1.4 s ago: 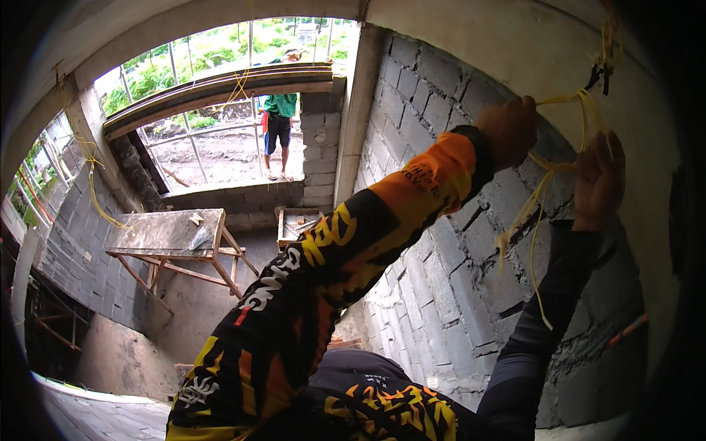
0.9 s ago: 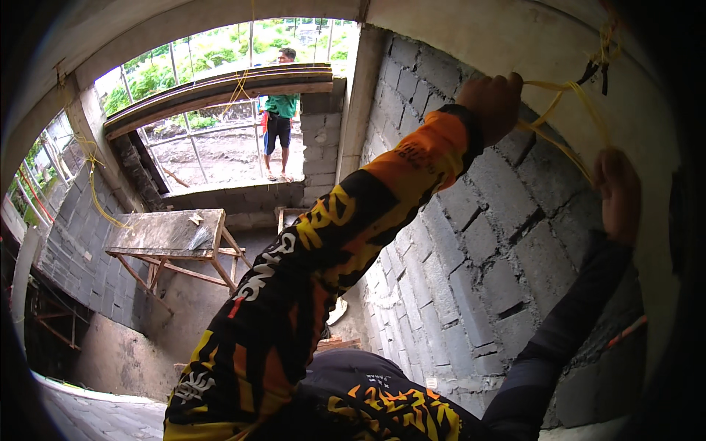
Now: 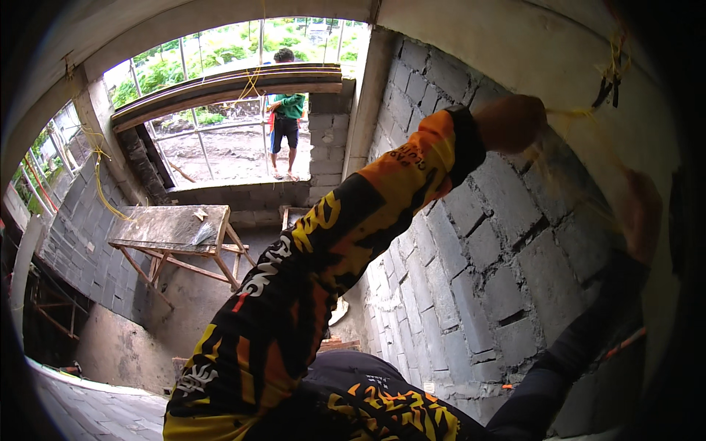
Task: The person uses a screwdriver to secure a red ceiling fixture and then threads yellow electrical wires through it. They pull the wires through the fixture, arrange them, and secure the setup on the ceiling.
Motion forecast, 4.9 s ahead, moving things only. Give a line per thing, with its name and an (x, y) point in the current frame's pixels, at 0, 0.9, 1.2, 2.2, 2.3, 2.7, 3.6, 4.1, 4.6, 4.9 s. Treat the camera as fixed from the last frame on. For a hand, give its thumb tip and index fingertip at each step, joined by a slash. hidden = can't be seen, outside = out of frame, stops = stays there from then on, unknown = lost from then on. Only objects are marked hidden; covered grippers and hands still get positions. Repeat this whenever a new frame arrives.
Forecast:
bundle of yellow electrical wires: (574, 149) (489, 178) (526, 194) (478, 243) (476, 241) (473, 257) (474, 255) (462, 255) stops
left hand: (520, 122)/(529, 120) (541, 131)/(547, 114) (512, 217)/(520, 192) (429, 265)/(439, 274) (427, 265)/(436, 276) (437, 273)/(434, 294) (407, 302)/(422, 306) (404, 295)/(411, 290) (391, 306)/(396, 296) (385, 300)/(386, 295)
right hand: (633, 174)/(630, 185) (475, 261)/(473, 251) (414, 296)/(411, 294) (431, 309)/(426, 303) (428, 308)/(425, 302) (461, 283)/(452, 270) (466, 260)/(453, 267) (433, 270)/(425, 275) (441, 269)/(430, 277) (436, 270)/(426, 277)

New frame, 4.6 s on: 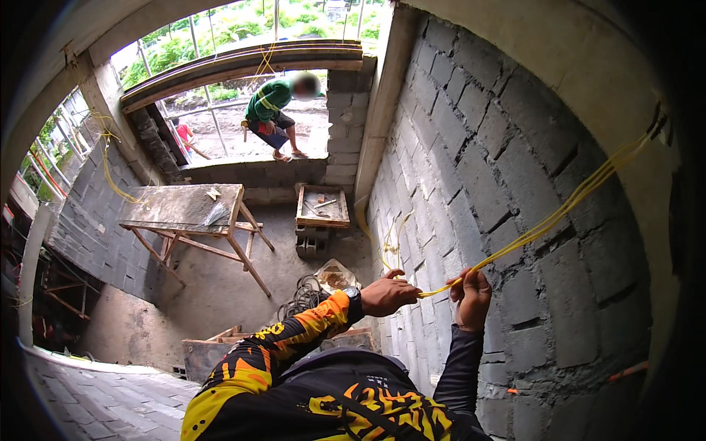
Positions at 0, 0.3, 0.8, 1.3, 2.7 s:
bundle of yellow electrical wires: (491, 258) (490, 259) (492, 258) (490, 260) (516, 203)
left hand: (414, 303)/(420, 293) (408, 296)/(409, 290) (391, 288)/(388, 290) (380, 292)/(382, 302) (393, 265)/(406, 240)
right hand: (471, 270)/(459, 277) (465, 271)/(454, 277) (463, 271)/(451, 276) (470, 271)/(458, 277) (466, 259)/(464, 263)

